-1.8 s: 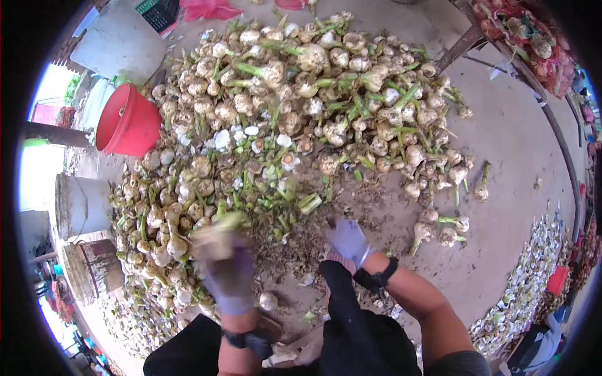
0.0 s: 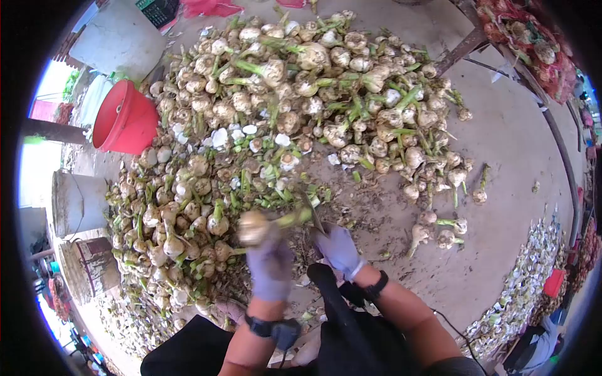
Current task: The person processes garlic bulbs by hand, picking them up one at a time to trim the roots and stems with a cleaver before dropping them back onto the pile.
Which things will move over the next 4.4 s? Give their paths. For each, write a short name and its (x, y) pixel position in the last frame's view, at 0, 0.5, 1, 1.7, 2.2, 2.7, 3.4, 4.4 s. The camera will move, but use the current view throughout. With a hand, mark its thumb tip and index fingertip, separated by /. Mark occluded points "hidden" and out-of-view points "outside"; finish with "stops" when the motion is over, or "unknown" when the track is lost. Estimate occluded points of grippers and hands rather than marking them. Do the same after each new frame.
steel cleaver: (313, 214) (272, 199) (341, 156) (277, 226) (346, 153) (293, 263) (323, 222) (329, 212)
garlic bulb with stem: (252, 227) (231, 231) (144, 256) hidden hidden hidden hidden hidden
garlic bulb with stem: (350, 153) (350, 153) (291, 186) (208, 236) hidden hidden hidden hidden
garlic bulb with stem: hidden hidden hidden hidden hidden (290, 235) (277, 237) hidden
garlic bulb with stem: (336, 133) (336, 133) (336, 133) (336, 133) (336, 133) (336, 133) (336, 133) (294, 228)
left hand: (270, 224)/(261, 212) (248, 228)/(238, 218) (147, 246)/(147, 235) (233, 238)/(217, 221) (195, 229)/(205, 212) (295, 235)/(294, 219) (291, 245)/(280, 224) (317, 246)/(296, 209)
right hand: (314, 232)/(317, 236) (291, 223)/(295, 218) (360, 179)/(377, 163) (288, 251)/(294, 240) (358, 172)/(368, 165) (332, 257)/(330, 235) (315, 238)/(318, 244) (325, 230)/(327, 215)

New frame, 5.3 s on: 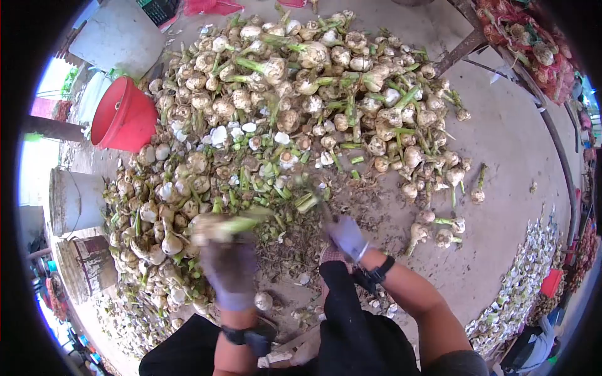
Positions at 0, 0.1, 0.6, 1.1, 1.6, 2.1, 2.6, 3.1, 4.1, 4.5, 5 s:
steel cleaver: (325, 207) (328, 176) (305, 228) (307, 221) (310, 235) (344, 228) (292, 281) (320, 162) (244, 153) (263, 94) (329, 223)
garlic bulb with stem: (209, 230) (153, 243) hidden hidden hidden hidden hidden hidden hidden hidden hidden
small garlic bulb: hidden hidden (277, 226) (284, 250) (230, 251) hidden hidden hidden hidden hidden hidden
small garlic bulb: hidden hidden hidden hidden hidden hidden (276, 262) (204, 242) hidden hidden hidden
small garlic bulb: hidden hidden hidden hidden hidden hidden hidden hidden (251, 201) (78, 110) hidden
left hand: (205, 238)/(209, 220) (142, 252)/(150, 230) (284, 230)/(290, 217) (299, 263)/(296, 245) (247, 250)/(251, 243) (304, 319)/(290, 307) (303, 283)/(277, 242) (209, 240)/(214, 235) (235, 185)/(251, 182) (92, 129)/(113, 118) (293, 229)/(277, 197)
right hand: (322, 227)/(330, 227) (335, 193)/(345, 194) (312, 247)/(314, 225) (331, 231)/(336, 218) (317, 250)/(322, 248) (344, 252)/(344, 254) (323, 277)/(323, 256) (330, 179)/(337, 171) (264, 165)/(275, 149) (272, 117)/(289, 106) (323, 239)/(323, 212)

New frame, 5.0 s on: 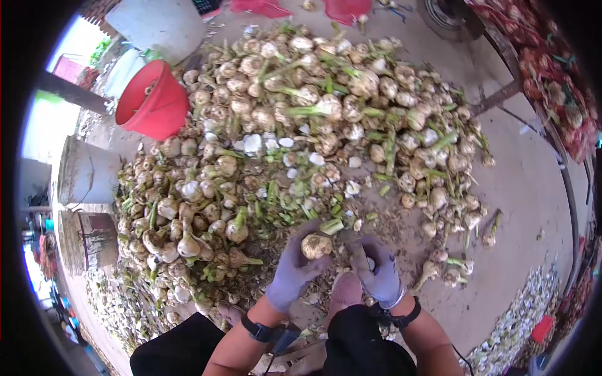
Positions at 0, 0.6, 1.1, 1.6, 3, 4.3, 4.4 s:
steel cleaver: (358, 256) (334, 255) (317, 195) (302, 169) (314, 290) (280, 159) (277, 230)
garlic bulb with stem: (316, 246) (319, 272) (170, 252) hidden hidden hidden hidden
garlic bulb with stem: hidden hidden hidden (309, 170) (316, 260) hidden hidden
large garlic bulb with stem: (329, 106) (329, 106) (329, 106) (329, 106) (329, 106) (329, 106) (289, 201)
left hand: (327, 260)/(313, 223) (330, 288)/(322, 255) (166, 248)/(175, 237) (266, 241)/(275, 237) (321, 274)/(314, 249) (248, 220)/(269, 216) (277, 227)/(294, 220)
right hand: (351, 271)/(354, 244) (352, 263)/(355, 251) (323, 221)/(331, 210) (325, 188)/(332, 172) (346, 291)/(346, 267) (298, 179)/(303, 163) (297, 241)/(289, 220)

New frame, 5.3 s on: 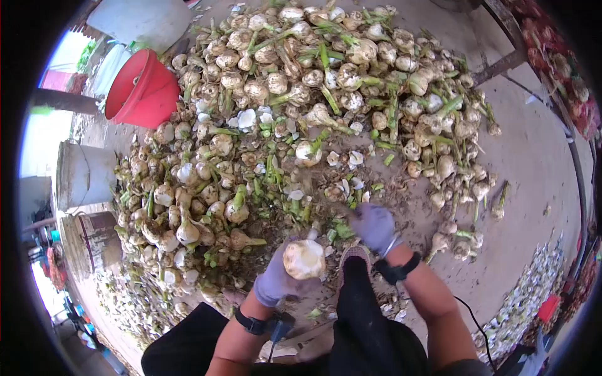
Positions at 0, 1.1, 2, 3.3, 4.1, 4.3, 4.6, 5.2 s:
steel cleaver: (340, 211) (281, 198) (365, 209) (303, 253) (351, 217) (349, 218) (371, 147) (351, 229)
large garlic bulb with stem: (307, 152) (298, 164) (303, 240) (226, 271) hidden hidden hidden hidden
garlic bulb with stem: (320, 115) (320, 115) (320, 115) (299, 218) (300, 218) (292, 216) (169, 239) hidden
left hand: (312, 282)/(313, 242) (284, 211)/(297, 197) (308, 255)/(299, 221) (276, 203)/(308, 199) (318, 232)/(301, 213) (313, 217)/(314, 209) (166, 229)/(178, 211) (325, 219)/(325, 197)
right hand: (351, 224)/(357, 214) (301, 207)/(307, 177) (375, 221)/(378, 217) (342, 257)/(342, 226) (356, 231)/(362, 229) (343, 237)/(340, 234) (377, 165)/(391, 156) (349, 247)/(354, 224)

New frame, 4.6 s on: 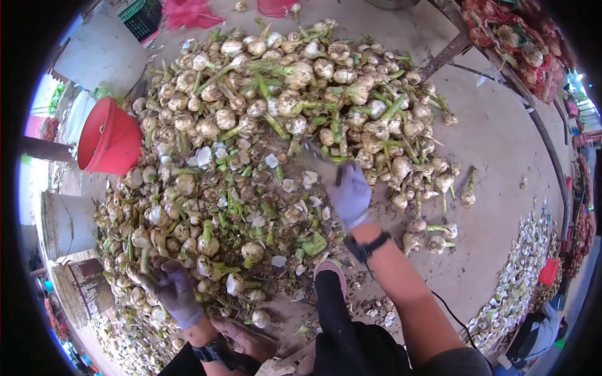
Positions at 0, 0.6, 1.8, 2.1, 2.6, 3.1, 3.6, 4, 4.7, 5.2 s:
steel cleaver: (320, 164) (308, 246) (289, 170) (286, 201) (309, 218) (312, 182) (283, 289) (281, 280) (303, 228) (327, 187)
garlic bulb with stem: hidden (272, 232) (155, 280) hidden hidden hidden hidden hidden hidden hidden
garlic bulb with stem: hidden (307, 169) (279, 229) (273, 244) (277, 263) (163, 263) hidden hidden hidden hidden
garlic bulb with stem: hidden hidden hidden hidden hidden hidden (282, 239) (280, 255) (256, 245) hidden
left hand: (144, 269)/(152, 251) (278, 242)/(277, 221) (166, 271)/(177, 250) (290, 255)/(265, 225) (293, 272)/(276, 243) (164, 258)/(171, 243) (287, 255)/(285, 238) (291, 269)/(277, 243) (275, 245)/(258, 235) (242, 243)/(246, 229)
right hand: (328, 181)/(341, 170) (308, 264)/(311, 241) (312, 179)/(317, 162) (292, 236)/(297, 215) (326, 233)/(328, 222) (323, 199)/(331, 188) (306, 287)/(300, 262) (314, 272)/(310, 252) (302, 254)/(304, 258) (333, 207)/(343, 196)

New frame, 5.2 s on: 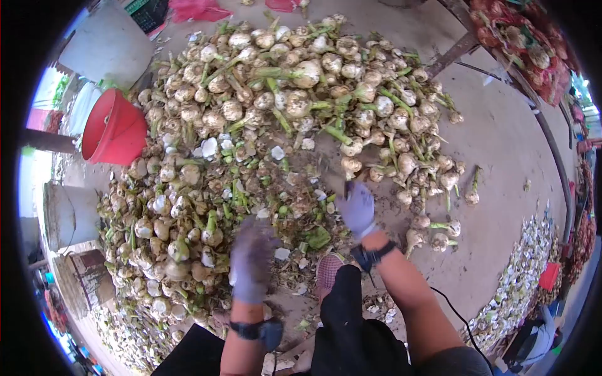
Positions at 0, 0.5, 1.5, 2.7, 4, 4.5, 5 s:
steel cleaver: (333, 180) (300, 226) (322, 225) (289, 275) (361, 173) (330, 231) (344, 188)
garlic bulb with stem: (351, 166) (293, 205) (267, 239) hidden hidden hidden hidden
garlic bulb with stem: (352, 147) (352, 147) (352, 147) (288, 243) (174, 260) hidden hidden
small garlic bulb: hidden hidden (373, 174) (373, 174) hidden (306, 239) (236, 251)
left hand: (247, 234)/(251, 220) (286, 230)/(288, 218) (293, 252)/(274, 228) (308, 255)/(283, 226) (163, 265)/(180, 243) (317, 253)/(307, 228) (239, 252)/(239, 240)
right hand: (339, 200)/(349, 190) (318, 229)/(326, 214) (325, 242)/(331, 244) (322, 271)/(319, 247) (364, 192)/(375, 180) (323, 250)/(325, 234) (357, 203)/(366, 196)

